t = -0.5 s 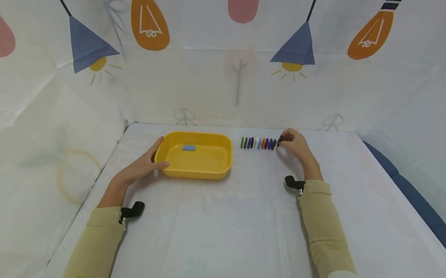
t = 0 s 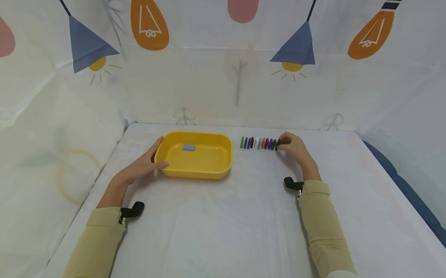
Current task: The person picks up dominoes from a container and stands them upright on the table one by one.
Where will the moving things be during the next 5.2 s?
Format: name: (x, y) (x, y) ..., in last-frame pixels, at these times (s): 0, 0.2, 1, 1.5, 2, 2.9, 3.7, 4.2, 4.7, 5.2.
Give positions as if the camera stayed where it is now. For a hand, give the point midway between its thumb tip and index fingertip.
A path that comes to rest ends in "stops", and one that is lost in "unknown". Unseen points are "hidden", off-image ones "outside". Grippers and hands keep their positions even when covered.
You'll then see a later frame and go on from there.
right hand: (281, 144) (281, 145) (280, 145) (281, 143) (282, 140) (271, 132) (242, 133) (226, 136) (214, 139) (203, 145)

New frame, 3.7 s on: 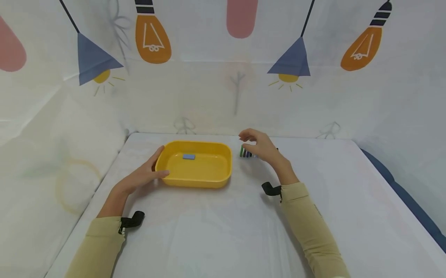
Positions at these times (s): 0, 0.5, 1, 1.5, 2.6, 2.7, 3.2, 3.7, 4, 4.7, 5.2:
right hand: (241, 141) (227, 144) (215, 147) (204, 152) (194, 160) (194, 160) (194, 158) (187, 157) (183, 155) (186, 160) (190, 160)

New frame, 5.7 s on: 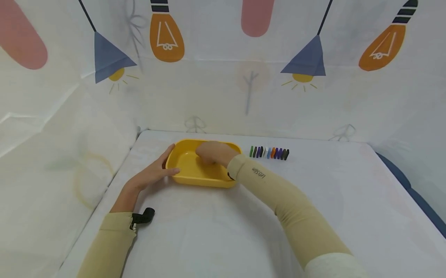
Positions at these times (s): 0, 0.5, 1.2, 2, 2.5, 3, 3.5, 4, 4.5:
light blue domino: hidden hidden (220, 141) (237, 139) (252, 140) (265, 140) (278, 142) (287, 144) (292, 145)
right hand: (204, 160) (206, 154) (219, 143) (237, 141) (252, 141) (267, 140) (281, 141) (290, 142) (296, 143)

